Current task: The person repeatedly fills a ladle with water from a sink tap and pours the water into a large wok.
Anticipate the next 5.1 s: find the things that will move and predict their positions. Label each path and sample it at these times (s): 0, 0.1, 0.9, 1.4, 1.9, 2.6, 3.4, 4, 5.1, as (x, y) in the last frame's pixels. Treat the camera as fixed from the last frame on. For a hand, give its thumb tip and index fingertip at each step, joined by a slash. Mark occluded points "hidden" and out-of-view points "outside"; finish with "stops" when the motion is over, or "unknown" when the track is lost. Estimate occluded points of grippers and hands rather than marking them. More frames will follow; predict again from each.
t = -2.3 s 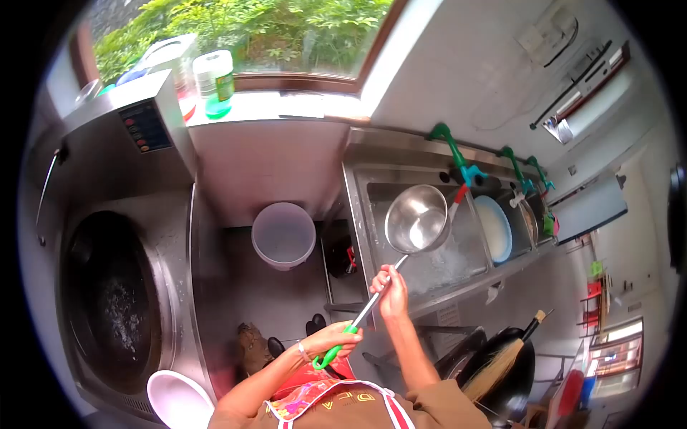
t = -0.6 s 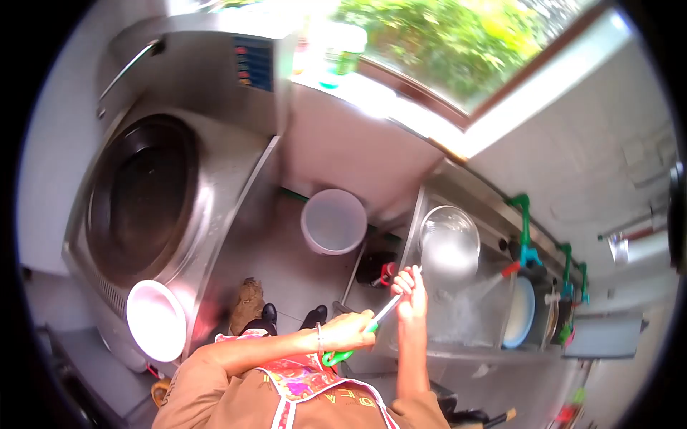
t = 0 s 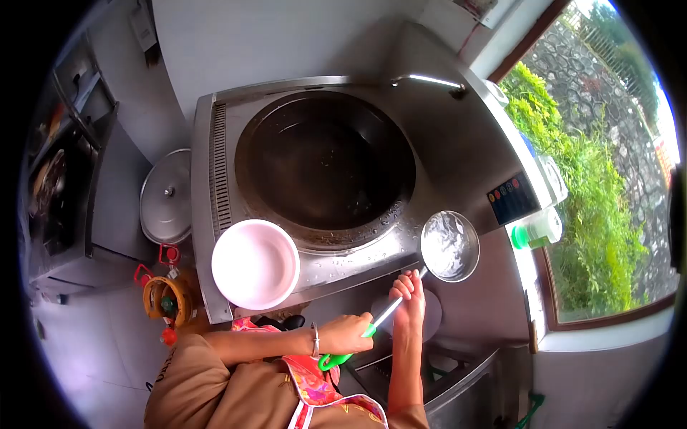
steel ladle with green grip: (448, 249) (414, 215) (377, 165) (496, 285) outside (456, 419) (503, 380) (432, 227) (461, 224)
left hand: (370, 340)/(364, 330) (354, 318)/(349, 312) (346, 296)/(345, 295) (392, 373)/(389, 368) outside outside (427, 410)/(422, 401) (367, 329)/(361, 318) (380, 344)/(380, 341)
right hand: (419, 273)/(412, 275) (392, 245)/(386, 250) (359, 217)/(361, 225) (452, 325)/(446, 322) outside (432, 416)/(429, 416) (473, 384)/(468, 384) (408, 256)/(400, 260) (423, 277)/(418, 279)

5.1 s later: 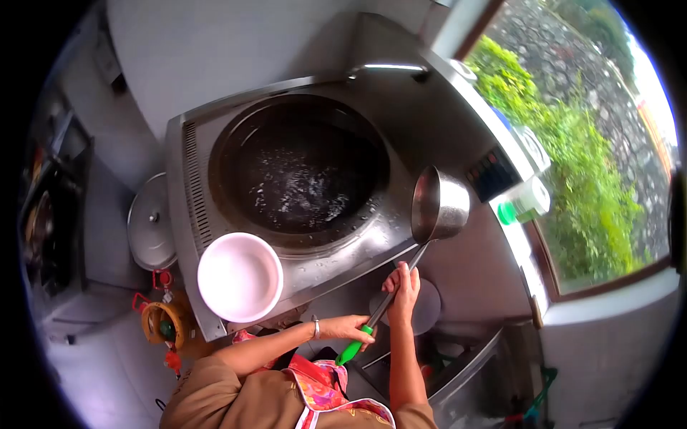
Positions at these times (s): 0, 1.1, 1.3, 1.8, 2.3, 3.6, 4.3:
steel ladle with green grip: (438, 208) (464, 416) (467, 413) (501, 396) (475, 289) (400, 179) (496, 377)
left hand: (371, 342)/(372, 338) outside (423, 427)/(419, 423) (436, 417)/(432, 410) (391, 362)/(386, 351) (340, 311)/(336, 305) (406, 391)/(410, 382)
right hand: (406, 268)/(401, 271) (438, 412)/(435, 413) (443, 409)/(440, 409) (471, 396)/(469, 397) (442, 308)/(438, 309) (436, 281)/(439, 276) (531, 414)/(536, 416)

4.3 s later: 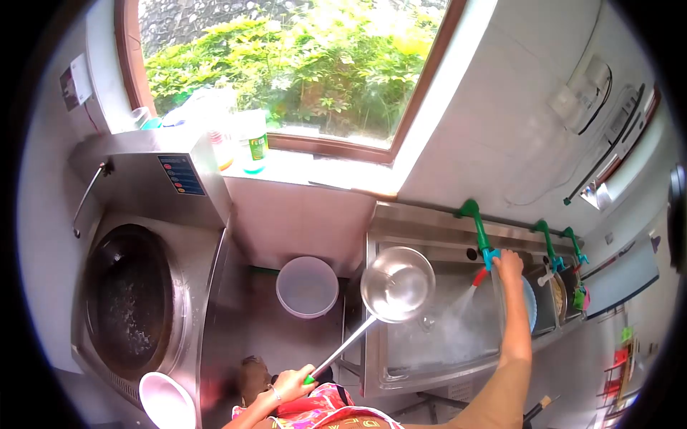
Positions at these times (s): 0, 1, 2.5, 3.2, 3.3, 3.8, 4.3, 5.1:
steel ladle with green grip: (395, 287) (430, 297) (457, 314) (407, 300) (370, 300) (148, 304) (116, 317) (125, 281)
left hand: (316, 384)/(312, 373) (369, 380)/(364, 373) (421, 364)/(415, 359) (346, 389)/(341, 379) (320, 394)/(315, 385) (187, 403)/(181, 398) (162, 391)/(163, 392) (201, 376)/(206, 376)
right hand: (495, 261)/(503, 255) (463, 317)/(460, 318) (440, 330)/(433, 332) (389, 323)/(378, 330) (358, 323)/(350, 331) (173, 326)/(172, 337) (140, 333)/(144, 341) (160, 322)/(165, 325)

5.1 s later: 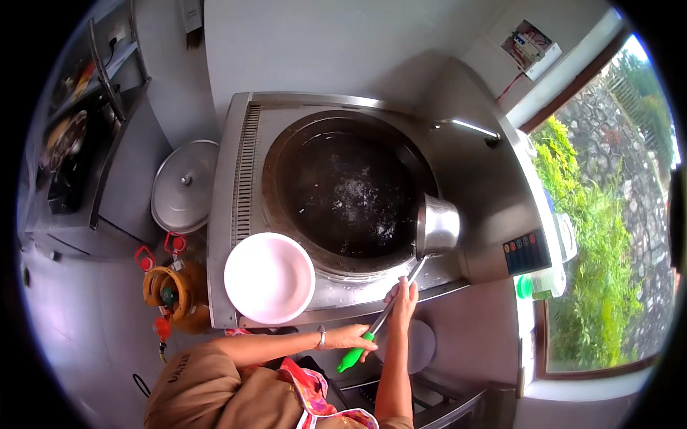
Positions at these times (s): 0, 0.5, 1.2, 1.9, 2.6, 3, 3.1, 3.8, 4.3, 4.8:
steel ladle with green grip: (436, 228) outside outside outside (486, 413) (460, 301) (443, 271) (385, 229) (402, 203) (505, 375)
left hand: (376, 348)/(371, 347) outside outside outside outside/(407, 426) (375, 372)/(369, 361) (366, 354)/(359, 346) (345, 313)/(344, 318) (352, 319)/(351, 318) (388, 418)/(383, 414)
right hand: (405, 280)/(402, 284) outside outside outside (458, 411)/(452, 412) (430, 313)/(423, 316) (415, 288)/(408, 292) (376, 250)/(375, 257) (370, 246)/(376, 244) (453, 395)/(451, 389)

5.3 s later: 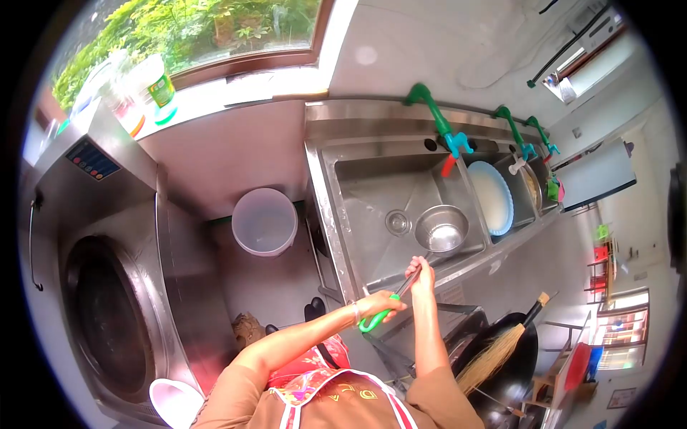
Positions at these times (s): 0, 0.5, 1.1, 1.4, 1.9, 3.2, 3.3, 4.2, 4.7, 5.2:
steel ladle with green grip: (440, 232) (441, 222) (413, 197) (403, 192) (278, 216) (89, 333) (86, 330) (278, 192) (449, 224) (437, 213)
left hand: (405, 307)/(395, 310) (419, 271)/(413, 276) (396, 268)/(388, 270) (378, 282)/(368, 277) (291, 342)/(287, 331) (153, 384)/(156, 377) (153, 382)/(157, 375) (279, 358)/(280, 357) (424, 285)/(415, 289) (422, 266)/(417, 269)
right hand: (421, 255)/(414, 257) (424, 242)/(422, 248) (398, 219)/(394, 224) (388, 219)/(384, 226) (282, 243)/(283, 253) (119, 339)/(124, 339) (118, 338)/(123, 337) (273, 278)/(265, 280) (430, 245)/(429, 250) (420, 237)/(420, 242)

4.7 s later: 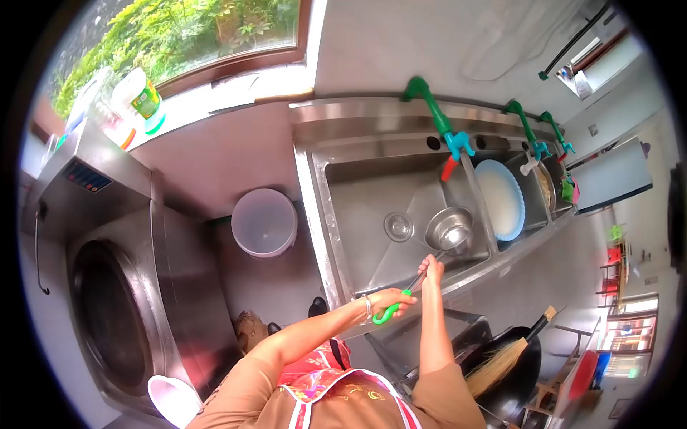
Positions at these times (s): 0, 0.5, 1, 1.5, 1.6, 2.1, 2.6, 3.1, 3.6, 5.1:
steel ladle with green grip: (449, 233) (437, 218) (409, 206) (354, 209) (309, 220) (116, 296) (92, 337) (82, 334) (88, 291) (435, 218)
left hand: (416, 300)/(405, 304) (416, 278)/(410, 282) (385, 285)/(377, 285) (314, 335)/(310, 324) (284, 353)/(281, 341) (183, 387)/(179, 378) (152, 394)/(156, 393) (149, 392)/(152, 388) (181, 368)/(185, 366) (402, 280)/(398, 288)
right hand: (429, 253)/(427, 258) (420, 243)/(420, 249) (395, 229)/(391, 233) (340, 246)/(332, 251) (310, 252)/(303, 259) (146, 311)/(147, 318) (119, 344)/(122, 347) (115, 346)/(119, 346) (131, 330)/(133, 327) (402, 256)/(401, 260)

